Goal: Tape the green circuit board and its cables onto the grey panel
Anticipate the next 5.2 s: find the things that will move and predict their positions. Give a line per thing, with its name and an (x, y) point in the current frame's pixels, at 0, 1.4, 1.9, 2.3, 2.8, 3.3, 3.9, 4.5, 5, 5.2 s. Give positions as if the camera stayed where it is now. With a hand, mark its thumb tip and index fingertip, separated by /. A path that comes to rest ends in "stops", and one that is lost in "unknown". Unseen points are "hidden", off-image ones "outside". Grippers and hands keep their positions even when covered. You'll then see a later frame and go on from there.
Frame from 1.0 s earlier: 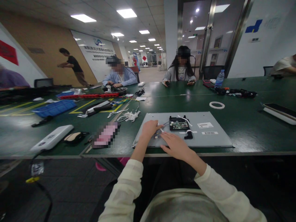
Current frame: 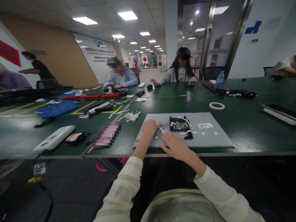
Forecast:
grey panel: (183, 130) (183, 130) (183, 130) (183, 130) (184, 130) (199, 120) (201, 122) (217, 135) (225, 130) (225, 130)
white tape strip: (161, 130) (213, 107) stops
bunch of white tape scraps: (130, 116) (135, 112) (134, 113) (132, 117) stops
left hand: (161, 124)/(154, 125) (132, 115)/(134, 112) (139, 118)/(139, 115) (149, 118)/(145, 112) (163, 147)/(164, 132) (176, 133)/(175, 125) (175, 133)/(174, 127) stops

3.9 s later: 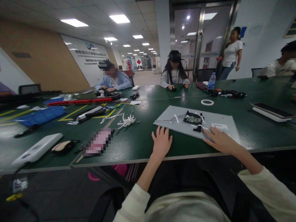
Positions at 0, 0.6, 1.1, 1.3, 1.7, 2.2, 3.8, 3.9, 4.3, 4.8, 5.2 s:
grey panel: (195, 125) (211, 136) (219, 132) (218, 132) (218, 132) (227, 127) (226, 122) stops
green circuit board in black frame with cables: (193, 119) (193, 119) (193, 119) (193, 119) (193, 119) (193, 119) (221, 113) stops
right hand: (206, 140)/(203, 130) (222, 164)/(218, 149) (224, 147)/(225, 143) unknown

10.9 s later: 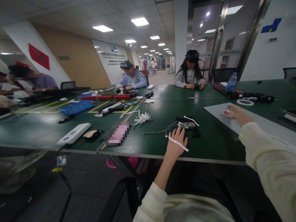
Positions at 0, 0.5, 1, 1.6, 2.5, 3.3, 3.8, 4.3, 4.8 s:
grey panel: (252, 127) (252, 127) (252, 127) (252, 127) (253, 126) (228, 123) (214, 125) (200, 130) (198, 132)
green circuit board in black frame with cables: (187, 125) (187, 125) (187, 125) (187, 125) (187, 124) (185, 113) (181, 104) (183, 111) (187, 114)
white tape strip: (228, 112) (233, 108) (175, 147) (175, 149) (171, 126) (164, 121) (158, 110) (159, 116) (164, 120)
white tape strip: (178, 144) (178, 144) (176, 141) (178, 143) (175, 123) (171, 116) (168, 105) (168, 111) (171, 116)
left hand: (186, 138)/(185, 130) (186, 138)/(185, 129) (185, 140)/(185, 130) (186, 138)/(185, 129) (188, 129)/(183, 114) (183, 123)/(180, 104) (179, 114)/(176, 92) (181, 120)/(179, 98) (185, 124)/(182, 103)
right hand: (228, 105)/(224, 107) (231, 102)/(228, 104) (179, 143)/(175, 136) (192, 135)/(194, 124) (224, 119)/(230, 118) (202, 122)/(204, 117) (191, 129)/(191, 121) (188, 144)/(183, 132) (204, 138)/(199, 130)

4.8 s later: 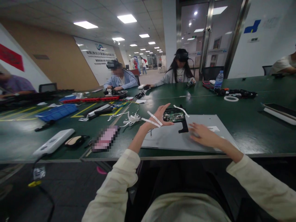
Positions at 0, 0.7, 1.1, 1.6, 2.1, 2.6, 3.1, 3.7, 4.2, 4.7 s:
green circuit board in black frame with cables: (174, 115) (181, 111) (180, 122) (181, 127) (181, 128) (181, 127) (181, 127) (181, 126) (182, 124) (184, 125)
white tape strip: (151, 122) (158, 116) (161, 126) (162, 131) (163, 132) (166, 137) (167, 140) (167, 138) (166, 133) (170, 135)
white tape strip: (155, 118) (162, 113) (164, 123) (166, 128) (167, 129) (168, 133) (170, 135) (169, 133) (169, 129) (172, 130)
left hand: (173, 125)/(170, 103) (181, 120)/(178, 99) (181, 130)/(177, 112) (181, 135)/(177, 117) (181, 136)/(177, 119) (182, 135)/(172, 120) (182, 134)/(174, 124) (181, 132)/(176, 124) (182, 128)/(177, 122) (184, 131)/(179, 122)
right hand: (192, 138)/(188, 130) (206, 130)/(203, 123) stops

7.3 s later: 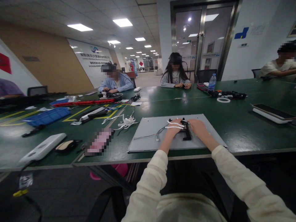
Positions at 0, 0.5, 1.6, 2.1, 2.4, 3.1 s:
white tape strip: (174, 127) (174, 127) (179, 132) (178, 133) (172, 131) (170, 137)
white tape strip: (176, 124) (176, 124) (181, 126) (183, 125) (187, 124) (192, 128)
left hand: (182, 123)/(182, 122) (181, 123)/(182, 122) (184, 120)/(183, 112) (181, 121)/(181, 115) (177, 117)/(178, 113) (189, 129)/(188, 133)
right hand: (191, 124)/(188, 123) (193, 126)/(190, 127) (193, 124)/(190, 128) (194, 125)/(194, 127) (196, 123)/(196, 127) (194, 125)/(190, 123)

